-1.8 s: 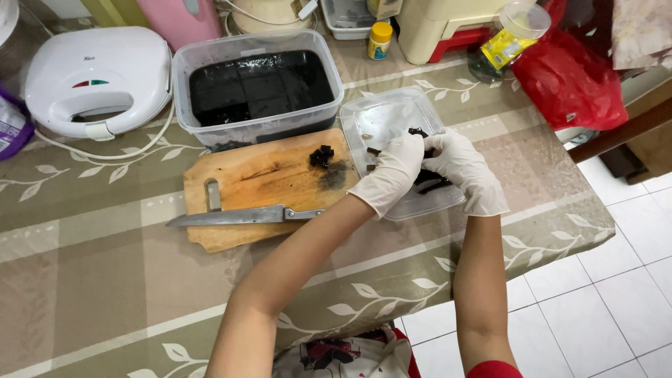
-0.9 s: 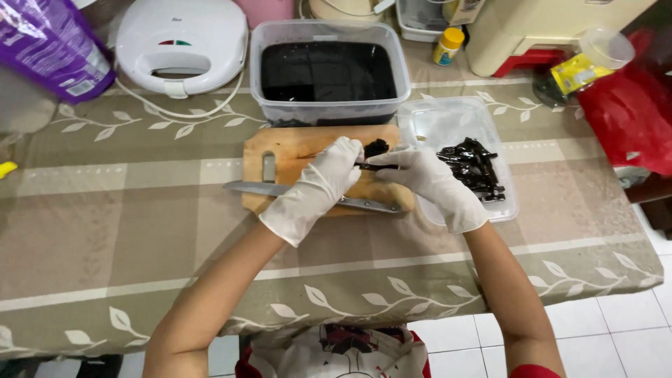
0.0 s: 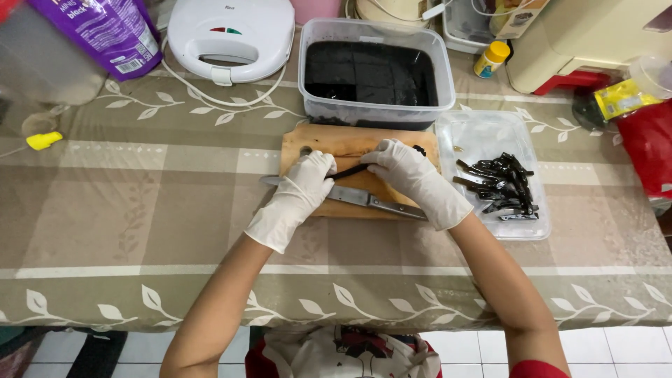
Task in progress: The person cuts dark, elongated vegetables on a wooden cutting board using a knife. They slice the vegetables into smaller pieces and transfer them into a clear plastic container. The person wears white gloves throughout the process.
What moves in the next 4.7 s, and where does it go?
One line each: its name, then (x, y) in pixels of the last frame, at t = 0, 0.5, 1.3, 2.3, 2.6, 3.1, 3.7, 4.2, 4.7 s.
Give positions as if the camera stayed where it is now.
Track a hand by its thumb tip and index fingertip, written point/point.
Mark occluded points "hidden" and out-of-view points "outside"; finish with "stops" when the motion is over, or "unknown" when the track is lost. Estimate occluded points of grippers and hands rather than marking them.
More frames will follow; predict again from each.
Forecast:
steel kitchen knife: (352, 196) (341, 195) (378, 174) (377, 182) (377, 185) (380, 186) (372, 187) (375, 195) (368, 200)
left hand: (334, 182)/(331, 170) (320, 156)/(316, 142) (341, 159)/(337, 150) (359, 172)/(353, 165) (359, 172)/(353, 166) (356, 173)/(349, 167) (355, 173)/(349, 166) (351, 174)/(345, 167) (350, 177)/(343, 169)
right hand: (370, 170)/(361, 159) (365, 212)/(355, 189) (392, 204)/(399, 197) (390, 207)/(396, 206) (389, 208)/(395, 207) (395, 219)/(402, 217) (384, 215)/(392, 213) (394, 227)/(398, 226) (381, 231)/(388, 228)

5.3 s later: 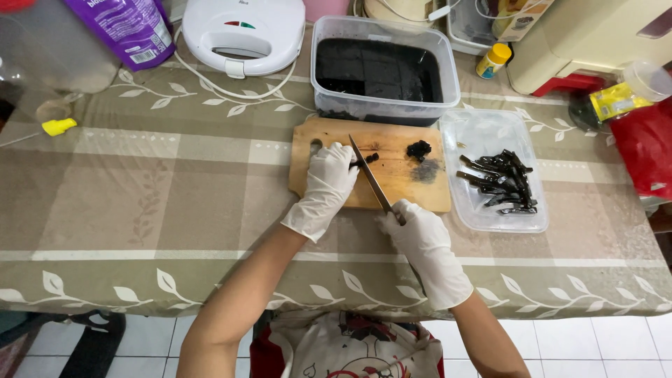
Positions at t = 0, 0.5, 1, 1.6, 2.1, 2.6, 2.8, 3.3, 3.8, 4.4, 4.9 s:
steel kitchen knife: (376, 188) (375, 186) (370, 183) (372, 188) (366, 186) (370, 190) (368, 189) (362, 189) (366, 193) (358, 193) (357, 194)
left hand: (354, 169)/(349, 160) (352, 169)/(347, 161) (354, 170)/(347, 162) (348, 171)/(341, 163) (349, 171)/(343, 163) (345, 173)/(338, 165) stops
right hand: (387, 218)/(391, 218) (388, 219)/(393, 219) (380, 211)/(385, 212) (385, 222)/(392, 218) (377, 219)/(383, 218) (384, 223)/(390, 220) (381, 224)/(388, 221) (374, 221)/(381, 220) (381, 226)/(386, 222) (370, 226)/(377, 222) (372, 227)/(378, 225)

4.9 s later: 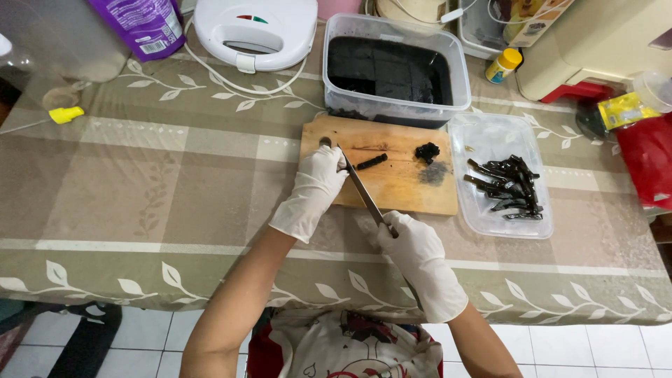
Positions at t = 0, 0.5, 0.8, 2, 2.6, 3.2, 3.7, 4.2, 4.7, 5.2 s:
left hand: (347, 174)/(342, 166) (340, 134)/(331, 128) (348, 156)/(343, 142) (348, 154)/(351, 133) (355, 81)/(358, 67) (359, 111)/(359, 98) (357, 177)/(353, 166) (355, 172)/(353, 165) (356, 174)/(351, 164) (352, 135)/(351, 126)
right hand: (378, 229)/(384, 227) (397, 218)/(398, 213) (396, 217)/(392, 200) (388, 169)/(378, 158) (381, 157)/(378, 152) (392, 137)/(385, 133) (376, 90)/(370, 85) (378, 90)/(375, 84) (379, 160)/(375, 149) (382, 161)/(379, 153)

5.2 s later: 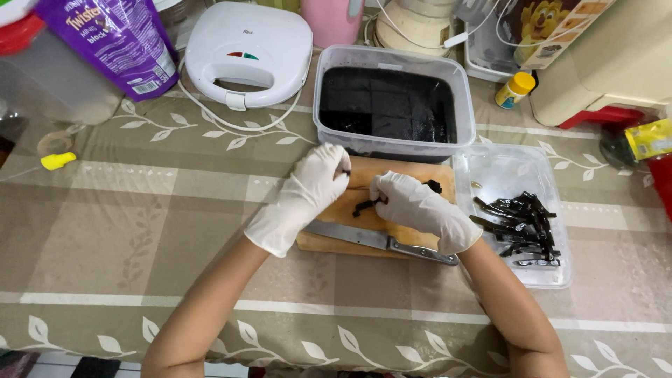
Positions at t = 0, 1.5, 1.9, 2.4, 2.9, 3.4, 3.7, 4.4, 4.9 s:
left hand: (345, 177)/(344, 168) (359, 219)/(355, 205) (356, 216)/(356, 207) (347, 177)/(347, 166) (349, 122)/(347, 117) (355, 172)/(358, 158) (354, 213)/(351, 195) (358, 211)/(352, 205) (356, 212)/(352, 204)
right hand: (377, 207)/(374, 197) (357, 132)/(356, 115) (363, 131)/(358, 123) (372, 209)/(371, 192) (370, 210)/(370, 197) (370, 211)/(373, 202) (369, 213)/(375, 203) (378, 157)/(392, 147) (362, 130)/(370, 125)

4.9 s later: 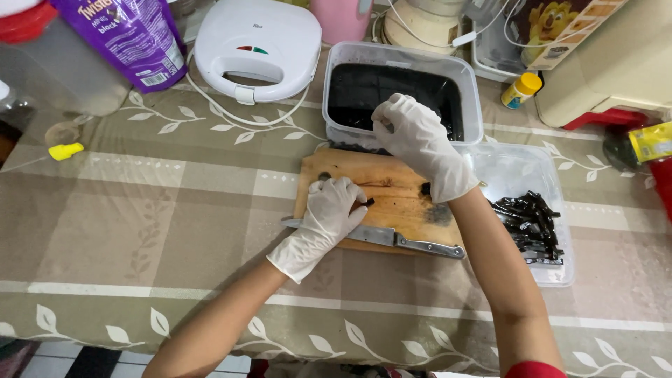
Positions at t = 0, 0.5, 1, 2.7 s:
left hand: (363, 209)/(360, 200) (355, 162)/(350, 151) (358, 119)/(349, 115) (481, 243)/(477, 244)
right hand: (373, 127)/(381, 122) (369, 209)/(369, 200) (368, 208)/(368, 201) (536, 112)/(531, 77)

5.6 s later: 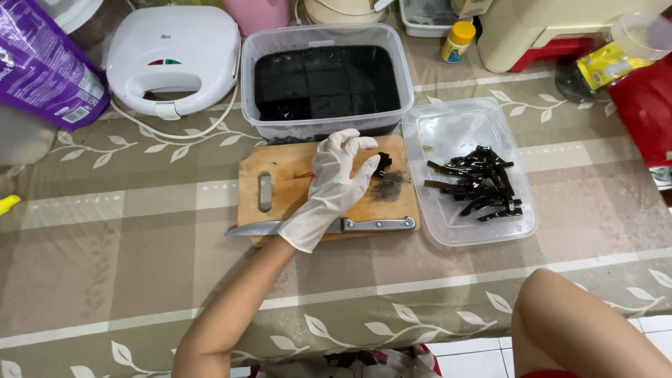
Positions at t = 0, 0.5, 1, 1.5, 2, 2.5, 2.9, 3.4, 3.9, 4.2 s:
small dark vegetable piece: hidden hidden hidden hidden (321, 142) (281, 121) hidden hidden hidden hidden
small dark vegetable piece: hidden hidden hidden hidden hidden (389, 161) (347, 125) hidden hidden hidden
left hand: (376, 161)/(372, 149) (373, 164)/(372, 156) (365, 178)/(357, 166) (369, 176)/(358, 170) (328, 146)/(319, 139) (290, 121)/(277, 117) (288, 167)/(283, 153) (288, 184)/(282, 174) (299, 187)/(299, 179) (341, 184)/(340, 171)

